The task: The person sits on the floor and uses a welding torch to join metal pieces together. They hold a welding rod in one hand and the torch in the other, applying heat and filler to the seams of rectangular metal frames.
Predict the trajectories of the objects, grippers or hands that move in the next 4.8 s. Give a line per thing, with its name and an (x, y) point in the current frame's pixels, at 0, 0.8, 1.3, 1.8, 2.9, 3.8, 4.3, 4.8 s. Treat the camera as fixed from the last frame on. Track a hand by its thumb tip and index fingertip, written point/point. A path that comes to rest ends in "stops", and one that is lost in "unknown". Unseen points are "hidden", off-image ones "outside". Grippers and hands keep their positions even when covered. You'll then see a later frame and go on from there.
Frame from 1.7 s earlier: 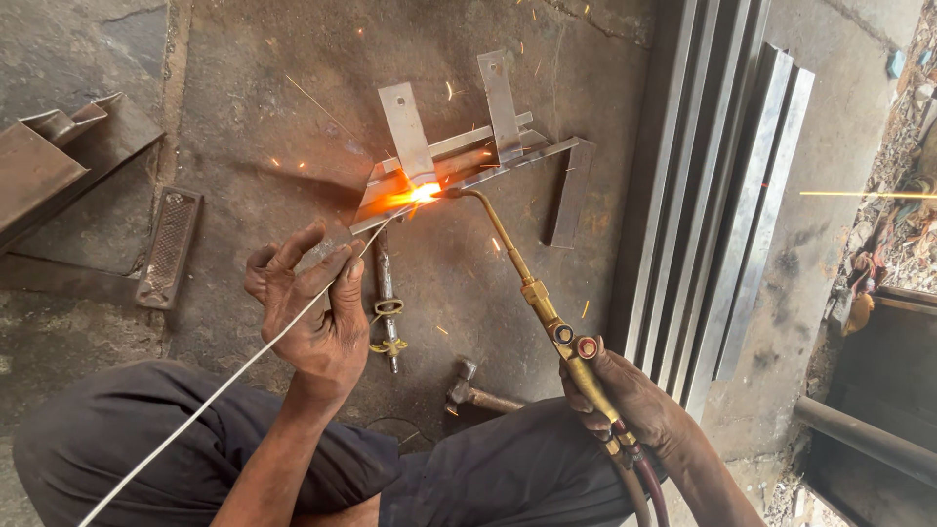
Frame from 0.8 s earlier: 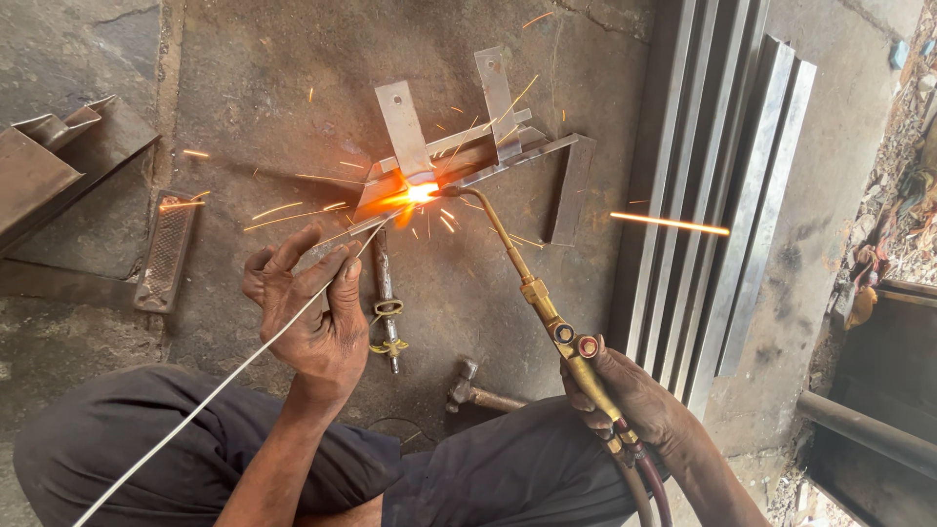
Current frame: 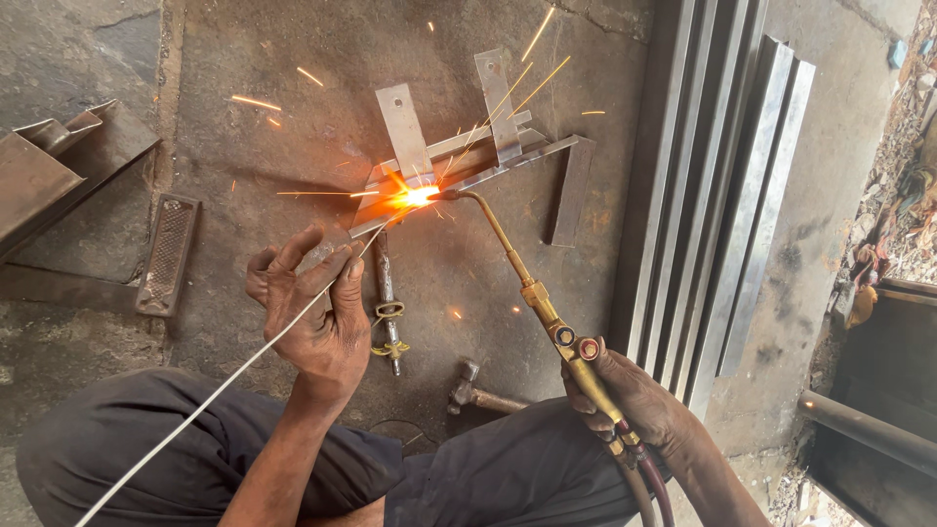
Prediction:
brass welding torch: (545, 309) (541, 310) (538, 311) (563, 301) (681, 273) (671, 272) (563, 325) (542, 337)
thin welding filler rod: (243, 367) (256, 362) (252, 363) (271, 363) hidden (228, 235) (246, 216) (349, 102)
metal frame with two tabs and a rod: (457, 165) (457, 165) (457, 165) (457, 165) (466, 169) (444, 134) (437, 138) (437, 138)
left hand: (363, 264)/(351, 252) (363, 269)/(352, 255) (360, 268)/(351, 258) (327, 283)/(315, 268) (387, 173)/(377, 152) (355, 180)/(351, 161) (451, 152)/(464, 131) (397, 119)/(385, 105)
right hand: (594, 337)/(577, 380) (593, 336)/(577, 384) (589, 337)/(574, 384) (608, 335)/(587, 377) (709, 315)/(639, 322) (699, 318)/(630, 326) (598, 368)/(548, 397) (575, 392)/(522, 414)

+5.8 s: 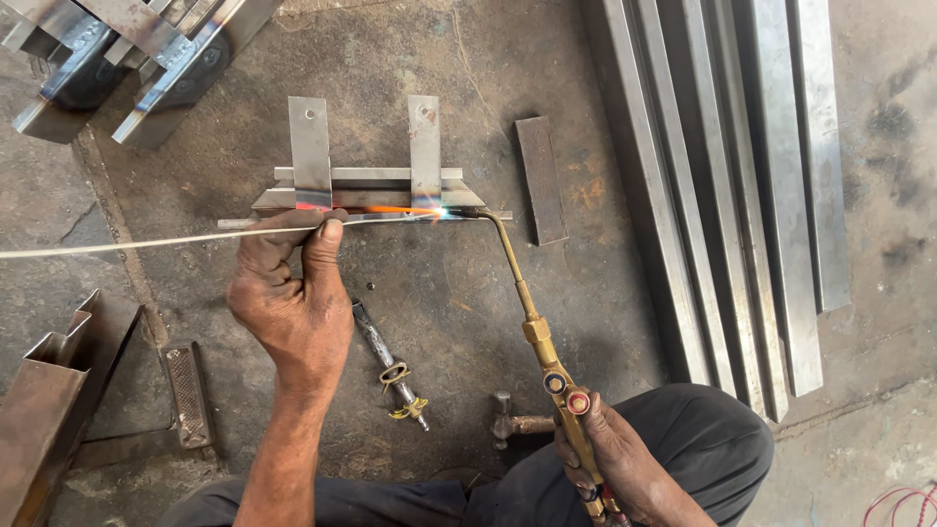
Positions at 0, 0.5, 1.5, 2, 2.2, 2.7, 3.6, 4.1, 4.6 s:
brass welding torch: (542, 346) (541, 344) (539, 342) (539, 340) (538, 340) (539, 341) (515, 358) stops
thin welding filler rod: (217, 237) (215, 240) (204, 244) (199, 244) (201, 244) (196, 243) (212, 343) (215, 360) (224, 343)
left hand: (332, 226)/(321, 217) (342, 224)/(332, 218) (352, 222)/(342, 219) (356, 223)/(346, 217) (354, 221)/(342, 217) (355, 223)/(348, 219) (274, 291)/(260, 290) (290, 305)/(267, 300) (279, 296)/(263, 293)
right hand: (593, 390)/(557, 424) (592, 390)/(554, 421) (585, 390)/(548, 409) (585, 388)/(551, 412) (586, 388)/(551, 411) (589, 389)/(553, 417) (556, 406)/(514, 435) stops

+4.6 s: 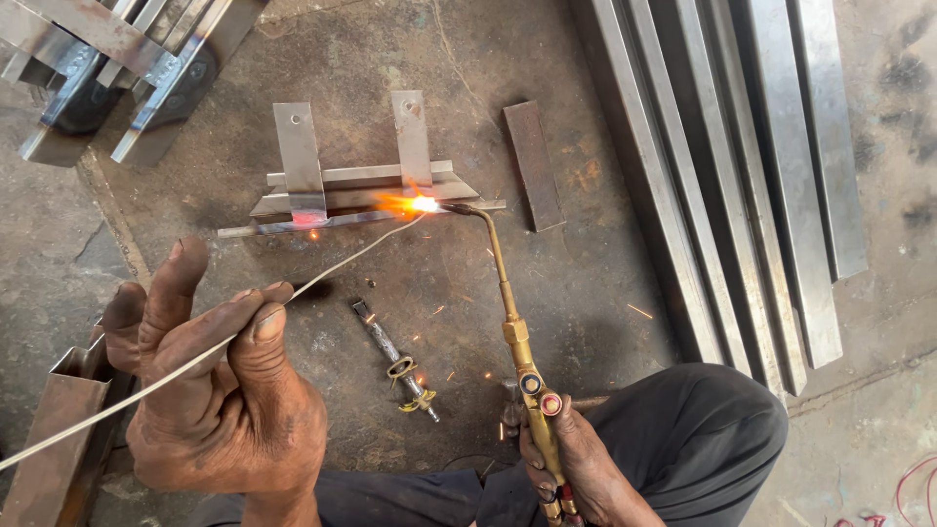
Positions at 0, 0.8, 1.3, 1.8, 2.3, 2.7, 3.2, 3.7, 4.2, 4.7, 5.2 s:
thin welding filler rod: (217, 347) (207, 335) (203, 344) (201, 335) (194, 333) (195, 329) (193, 327) (195, 325) (185, 336) (186, 336) (160, 348)
left hand: (268, 298)/(252, 297) (262, 284)/(249, 289) (260, 292)/(246, 288) (264, 287)/(248, 276) (260, 281)/(245, 271) (252, 285)/(241, 272) (259, 279)/(243, 268) (253, 280)/(238, 269) (272, 274)/(256, 270) (273, 274)/(257, 270) (292, 274)/(285, 268)

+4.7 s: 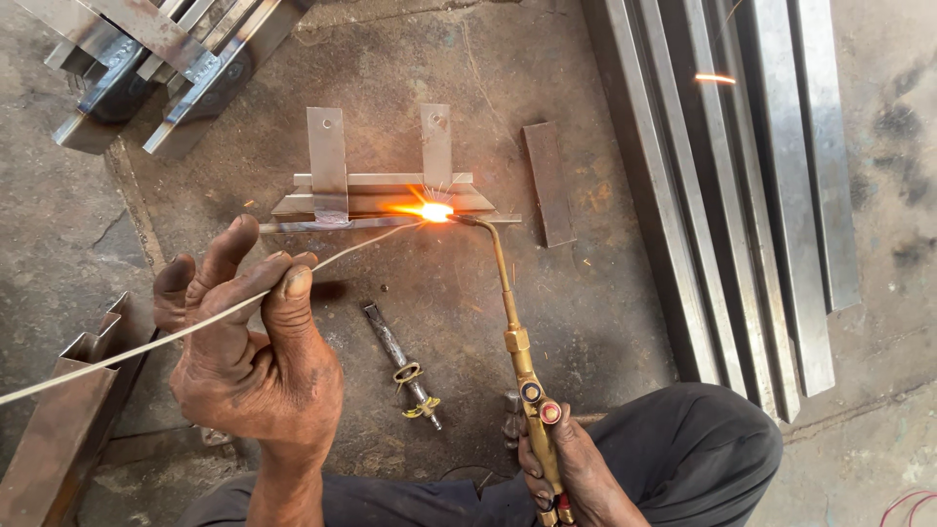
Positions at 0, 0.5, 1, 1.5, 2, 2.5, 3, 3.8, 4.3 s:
thin welding filler rod: (214, 319) (186, 330) (171, 334) (181, 333) (183, 328) (197, 317) (205, 315) stops
left hand: (298, 266)/(284, 262) (315, 268)/(309, 263) (320, 263)/(306, 256) (318, 264)/(304, 260) (325, 257)/(309, 254) stops
right hand: (563, 400)/(518, 436) (566, 396)/(525, 427) stops

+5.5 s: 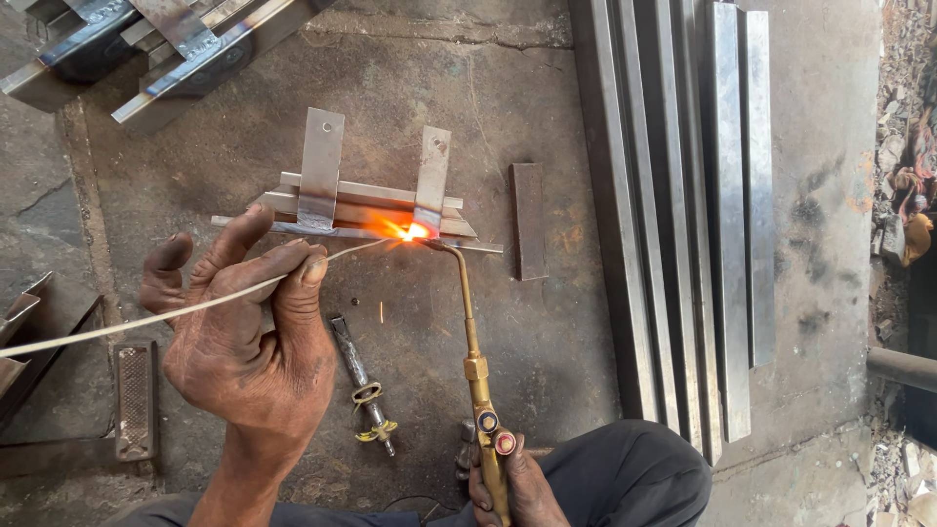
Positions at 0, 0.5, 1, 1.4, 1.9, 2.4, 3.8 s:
brass welding torch: (477, 381) (479, 381) (479, 379) (480, 381) (477, 381) (478, 382) (645, 317)
thin welding filler rod: (202, 306) (196, 307) (201, 306) (197, 305) (207, 305) (202, 305) outside
left hand: (320, 262)/(304, 257) (322, 260)/(307, 258) (320, 260)/(305, 255) (320, 253)/(308, 243) (320, 262)/(305, 253) (319, 256)/(308, 250) outside
right hand: (523, 433)/(476, 460) (524, 433)/(475, 456) (521, 432)/(475, 452) (525, 433)/(474, 454) (518, 433)/(475, 454) (521, 435)/(477, 452) (621, 323)/(545, 333)

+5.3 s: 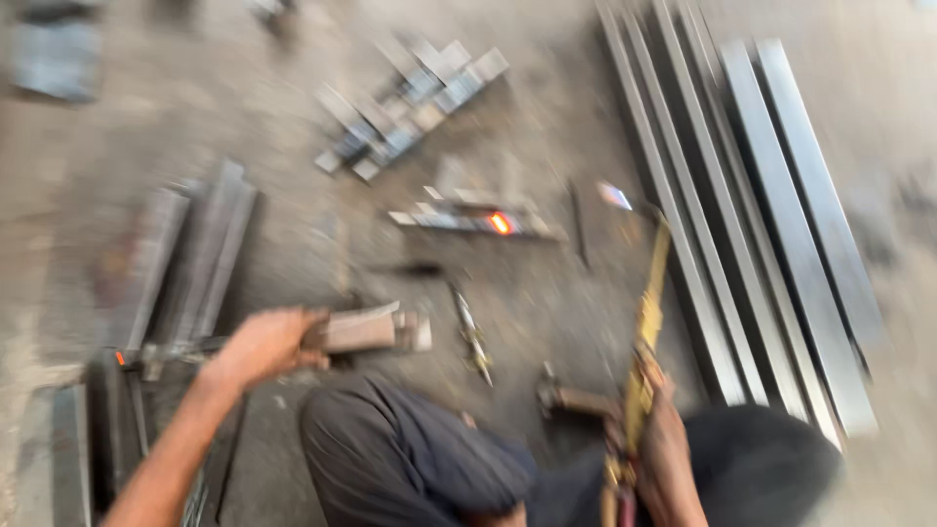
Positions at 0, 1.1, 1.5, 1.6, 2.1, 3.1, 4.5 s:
brass welding torch: (646, 334) (669, 353) (699, 352) (694, 349) (690, 349) hidden (680, 381)
thin welding filler rod: (220, 346) (417, 302) (474, 289) hidden hidden (498, 398) (498, 398)
short rusty metal channel: (359, 331) (541, 269) (544, 258) (542, 258) (528, 245) stops
left hand: (334, 363)/(333, 306) (525, 303)/(497, 272) (532, 286)/(513, 247) (530, 283)/(514, 240) (523, 249)/(498, 219) (445, 414)/(453, 402) outside
right hand: (673, 377)/(624, 395) (697, 405)/(638, 409) (728, 410)/(656, 407) (723, 408)/(655, 411) (720, 403)/(655, 407) (667, 366)/(631, 374) (684, 359)/(641, 371)

